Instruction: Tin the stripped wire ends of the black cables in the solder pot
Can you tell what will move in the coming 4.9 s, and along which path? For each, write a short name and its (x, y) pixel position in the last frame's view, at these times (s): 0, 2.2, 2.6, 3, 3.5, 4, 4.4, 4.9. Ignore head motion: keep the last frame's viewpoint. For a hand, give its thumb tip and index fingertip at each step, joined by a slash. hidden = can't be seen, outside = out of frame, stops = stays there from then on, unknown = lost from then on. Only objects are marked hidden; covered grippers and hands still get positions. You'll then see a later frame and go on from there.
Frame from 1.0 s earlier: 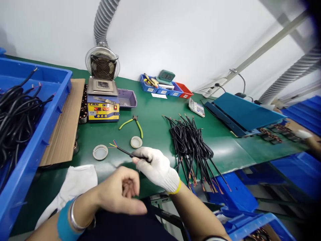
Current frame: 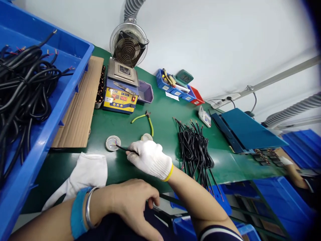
black bundled cable with stripped ends: hidden hidden hidden hidden (193, 137) (199, 139) (164, 163) (177, 174)

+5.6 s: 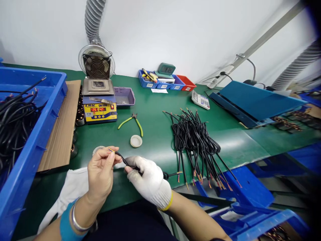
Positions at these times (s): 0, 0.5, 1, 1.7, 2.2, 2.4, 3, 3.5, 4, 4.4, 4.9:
black bundled cable with stripped ends: (150, 173) (144, 172) (152, 171) (134, 171) (140, 150) (130, 145) (143, 133) (152, 60) (130, 56) (129, 60) (156, 137)
left hand: (116, 153)/(114, 155) (117, 154)/(113, 158) (119, 157)/(118, 155) (105, 150)/(105, 151) (131, 174)/(124, 170) (147, 207)/(141, 191) (146, 207)/(142, 193) (145, 206)/(141, 192) (144, 199)/(141, 188) (142, 191)/(140, 178) (102, 153)/(107, 141)
right hand: (128, 170)/(125, 165) (132, 169)/(128, 164) (139, 168)/(135, 164) (125, 170)/(122, 167) (128, 152)/(127, 152) (120, 148)/(122, 149) (110, 148)/(115, 148) (106, 73)/(107, 68) (95, 74)/(96, 71) (86, 28)/(95, 40) (198, 101)/(179, 97)

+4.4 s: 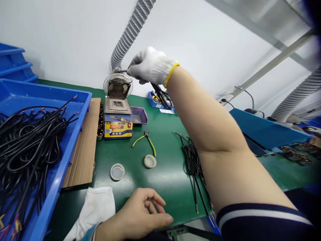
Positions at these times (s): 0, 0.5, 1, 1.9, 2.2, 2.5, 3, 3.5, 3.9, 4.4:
black bundled cable with stripped ends: (160, 92) (191, 166) (170, 200) (174, 194) (174, 194) (169, 195) (152, 173) (157, 160) (163, 88) (144, 83)
left hand: (173, 222)/(163, 205) (137, 175)/(138, 163) (154, 181)/(154, 175) (154, 180)/(148, 179) (155, 179)/(148, 178) (161, 191)/(147, 198) outside outside outside/(163, 240) outside/(165, 228)
right hand: (132, 69)/(133, 75) (228, 137)/(208, 130) (186, 199)/(210, 176) (149, 200)/(144, 199) (150, 200)/(145, 201) (156, 191)/(151, 190) (139, 178)/(139, 180) (134, 173)/(138, 174) (132, 101)/(132, 100) (125, 97)/(123, 95)

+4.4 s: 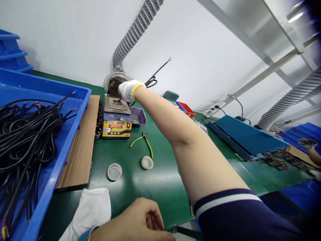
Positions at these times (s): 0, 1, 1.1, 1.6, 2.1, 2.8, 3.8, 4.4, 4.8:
black bundled cable with stripped ends: (147, 84) outside (18, 133) hidden hidden hidden hidden hidden hidden
black bundled cable with stripped ends: hidden hidden hidden (203, 153) (174, 183) (157, 197) (166, 189) (144, 168) (140, 166)
left hand: outside/(163, 231) (164, 224)/(164, 216) (167, 224)/(162, 220) (177, 224)/(160, 224) (151, 179)/(144, 167) (144, 173)/(136, 175) (154, 184)/(144, 189) outside outside
right hand: (127, 96)/(125, 93) (23, 100)/(48, 90) (51, 111)/(64, 92) (199, 152)/(202, 151) (180, 187)/(173, 180) (150, 202)/(143, 186) (157, 191)/(152, 179) (142, 172)/(140, 166) (138, 170)/(139, 165)

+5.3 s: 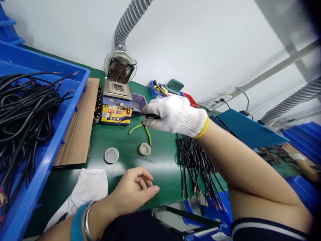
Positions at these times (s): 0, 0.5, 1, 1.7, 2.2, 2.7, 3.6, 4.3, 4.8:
black bundled cable with stripped ends: (150, 116) (170, 134) (142, 69) (159, 78) (177, 136) (167, 173) (169, 176) (169, 177) (177, 180)
left hand: (158, 190)/(151, 184) (155, 179)/(149, 179) (157, 179)/(149, 179) (157, 176)/(149, 174) (147, 167)/(145, 156) (146, 161)/(142, 159) (147, 160)/(141, 161) (148, 163)/(142, 156) (154, 171)/(150, 173)
right hand: (148, 122)/(143, 115) (163, 139)/(157, 136) (140, 77)/(141, 72) (133, 66)/(134, 64) (186, 111)/(183, 111) (181, 171)/(195, 163) (142, 188)/(140, 185) (143, 194)/(142, 193) (160, 203)/(153, 202)

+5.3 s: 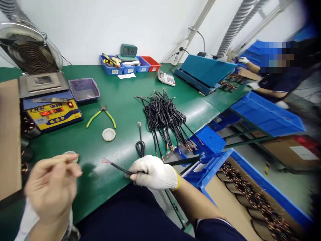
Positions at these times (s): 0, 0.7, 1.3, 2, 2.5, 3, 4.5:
black bundled cable with stripped ends: (140, 154) (140, 155) (146, 153) (139, 155) (138, 157) (140, 156) (92, 133)
left hand: (60, 161)/(61, 162) (104, 171)/(104, 169) (107, 173)/(105, 176) (83, 162)/(83, 171) (102, 169)/(100, 179) (74, 161)/(77, 169) (117, 229)/(115, 207)
right hand: (132, 179)/(128, 178) (131, 182)/(126, 181) (136, 183)/(131, 180) (132, 181)/(130, 181) (133, 185)/(130, 183) (134, 184)/(133, 184) (78, 165)/(90, 159)

